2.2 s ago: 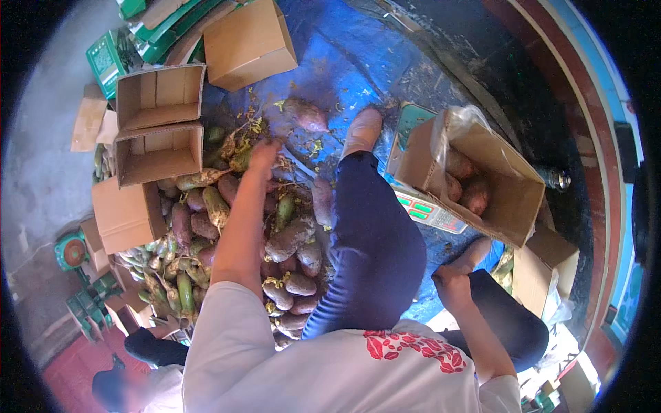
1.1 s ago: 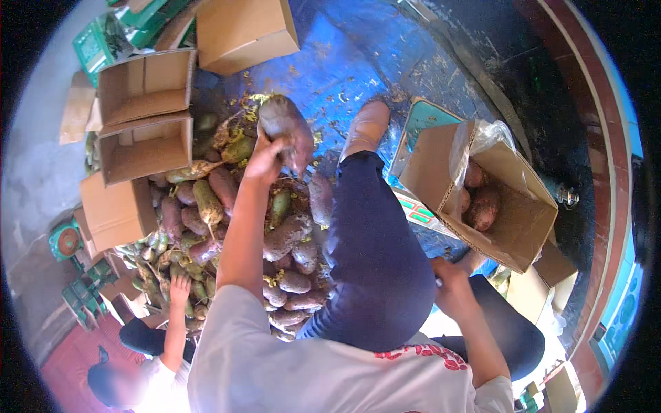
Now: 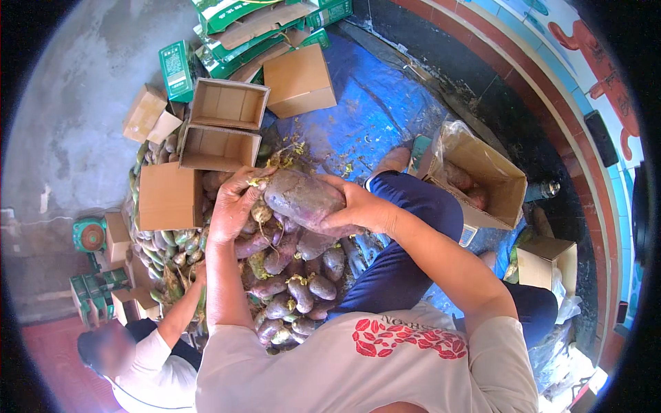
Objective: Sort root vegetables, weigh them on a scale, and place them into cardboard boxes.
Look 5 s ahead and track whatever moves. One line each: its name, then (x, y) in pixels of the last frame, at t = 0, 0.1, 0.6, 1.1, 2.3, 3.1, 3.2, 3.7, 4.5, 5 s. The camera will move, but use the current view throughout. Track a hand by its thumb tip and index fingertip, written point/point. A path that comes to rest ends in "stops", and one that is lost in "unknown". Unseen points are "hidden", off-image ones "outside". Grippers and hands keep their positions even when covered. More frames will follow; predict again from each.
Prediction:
large purple radish: (306, 199) (308, 196) (316, 190) (322, 183) (329, 173) (338, 178) (338, 180) (339, 184) (329, 178) (326, 180)
left hand: (270, 186)/(273, 173) (270, 184)/(273, 172) (272, 177)/(277, 173) (281, 178)/(280, 160) (290, 158)/(287, 154) (296, 150)/(302, 139) (295, 158)/(300, 143) (290, 155)/(296, 152) (289, 166)/(286, 164) (292, 166)/(292, 163)
right hand: (326, 228)/(313, 183) (330, 222)/(318, 179) (333, 223)/(325, 173) (341, 213)/(333, 163) (345, 203)/(347, 151) (361, 191)/(341, 167) (361, 193)/(338, 169) (362, 195)/(339, 174) (349, 209)/(345, 153) (349, 209)/(345, 156)

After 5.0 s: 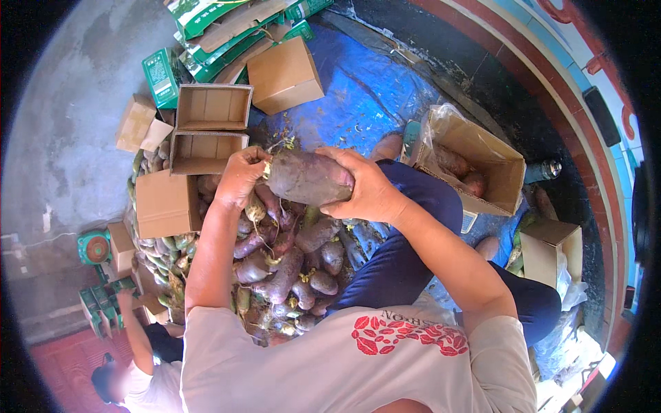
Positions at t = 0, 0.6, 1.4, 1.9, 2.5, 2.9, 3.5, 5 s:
large purple radish: (309, 178) (313, 169) (315, 162) (325, 166) (335, 160) (336, 162) (328, 161) hidden
left hand: (273, 166)/(274, 163) (275, 151)/(275, 147) (268, 144)/(287, 148) (287, 143)/(294, 133) (292, 129)/(301, 119) (299, 125)/(302, 123) (290, 136)/(297, 128) (306, 279)/(298, 267)
right hand: (333, 207)/(324, 153) (338, 198)/(329, 145) (330, 193)/(332, 141) (340, 174)/(329, 154) (359, 145)/(332, 167) (354, 148)/(329, 169) (341, 164)/(328, 163) (382, 142)/(385, 149)

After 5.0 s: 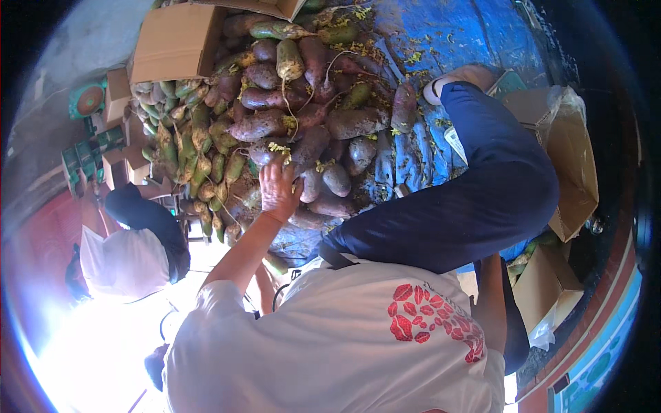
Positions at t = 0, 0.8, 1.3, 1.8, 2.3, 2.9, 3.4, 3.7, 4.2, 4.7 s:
large muddy purple radish with long root: (310, 117) (308, 102) (296, 83) (384, 50) (354, 55) (377, 48) (383, 31) (386, 34) (371, 47) (373, 41)
left hand: (311, 174)/(306, 158) (310, 113)/(307, 112) (240, 60)/(239, 75) (285, 101)/(314, 105) (345, 15)/(334, 11) (352, 11)/(347, 1) (315, 3)/outside (345, 9)/(340, 7) (326, 15)/(321, 13) (335, 14)/(335, 4)
right hand: (456, 60)/(453, 69) (486, 181)/(491, 172) (561, 200)/(553, 190) (384, 51)/(364, 44) (356, 106)/(375, 42) (370, 92)/(402, 43) (375, 75)/(409, 33) (384, 81)/(421, 25) (374, 91)/(406, 39) (370, 91)/(405, 30)

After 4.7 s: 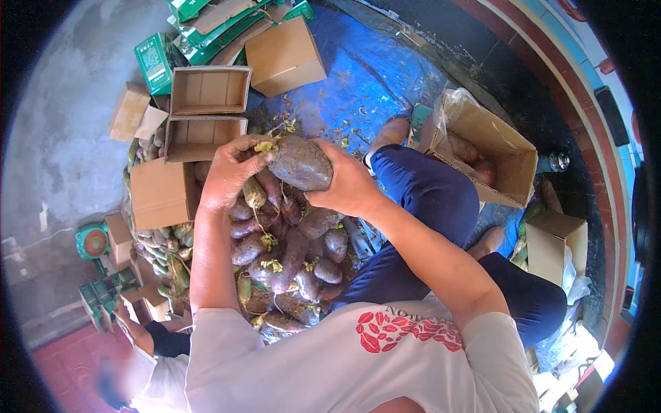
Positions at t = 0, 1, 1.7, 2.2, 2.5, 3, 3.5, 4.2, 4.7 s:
large muddy purple radish with long root: (301, 163) (302, 166) (306, 182) (291, 169) (297, 174) (271, 173) (277, 160) (287, 166) (291, 146)
left hand: (271, 156)/(270, 145) (275, 159)/(272, 151) (267, 157)/(292, 130) (263, 138)/(266, 126) (260, 139)/(263, 128) (229, 142)/(246, 131) (245, 130)/(253, 126) (242, 134)/(258, 128) (236, 135)/(256, 126)
right hand: (314, 196)/(321, 140) (316, 198)/(321, 144) (317, 149)/(295, 177) (310, 173)/(311, 148) (325, 152)/(320, 152) (323, 147)/(331, 154) (301, 186)/(302, 145) (315, 148)/(317, 138) (313, 175)/(318, 130)

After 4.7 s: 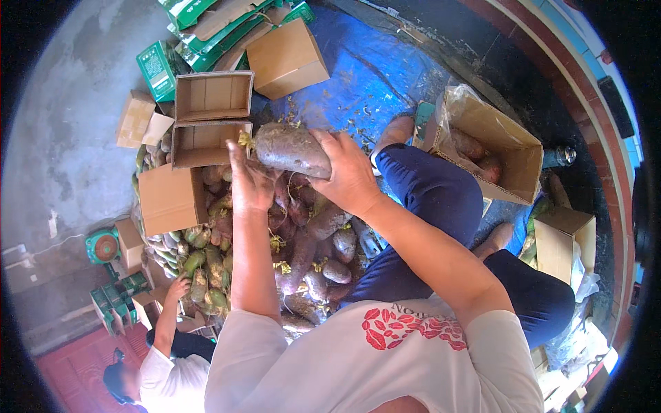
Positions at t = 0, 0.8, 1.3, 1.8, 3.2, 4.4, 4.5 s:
large muddy purple radish with long root: (292, 151) (291, 152) (304, 91) (554, 189) (435, 229) (450, 127) (451, 128)
left hand: (237, 141)/(258, 132) (268, 140)/(255, 133) (225, 105)/(230, 107) (235, 171)/(227, 169) (453, 163)/(459, 135) (446, 184)/(457, 162) (447, 183)/(458, 160)
right hand: (315, 178)/(318, 134) (313, 188)/(319, 135) (335, 150)/(344, 92) (568, 240)/(576, 194) (436, 244)/(454, 227) (471, 145)/(466, 125) (472, 144)/(468, 126)

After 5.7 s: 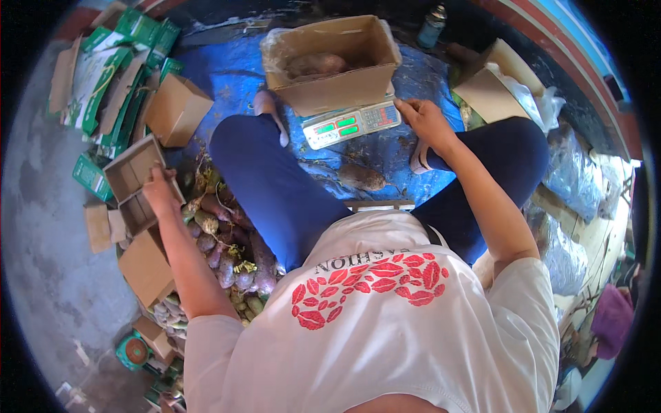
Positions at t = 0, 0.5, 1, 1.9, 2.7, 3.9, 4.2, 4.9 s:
short muddy purple radish: (295, 221) (295, 221) (295, 221) (304, 221) (322, 190) (322, 183) (326, 180) (372, 147)
left hand: (155, 163)/(164, 163) (216, 223)/(217, 229) (256, 244)/(248, 244) (319, 214)/(295, 214) (307, 186)/(311, 189) (300, 193)/(301, 193) (295, 191)/(292, 193) (195, 222)/(189, 220)
right hand: (399, 101)/(407, 118) (385, 161)/(385, 151) (386, 187)/(377, 173) (371, 187)/(362, 174) (342, 172)/(331, 160) (358, 171)/(352, 158) (357, 176)/(356, 164) (382, 149)/(389, 142)

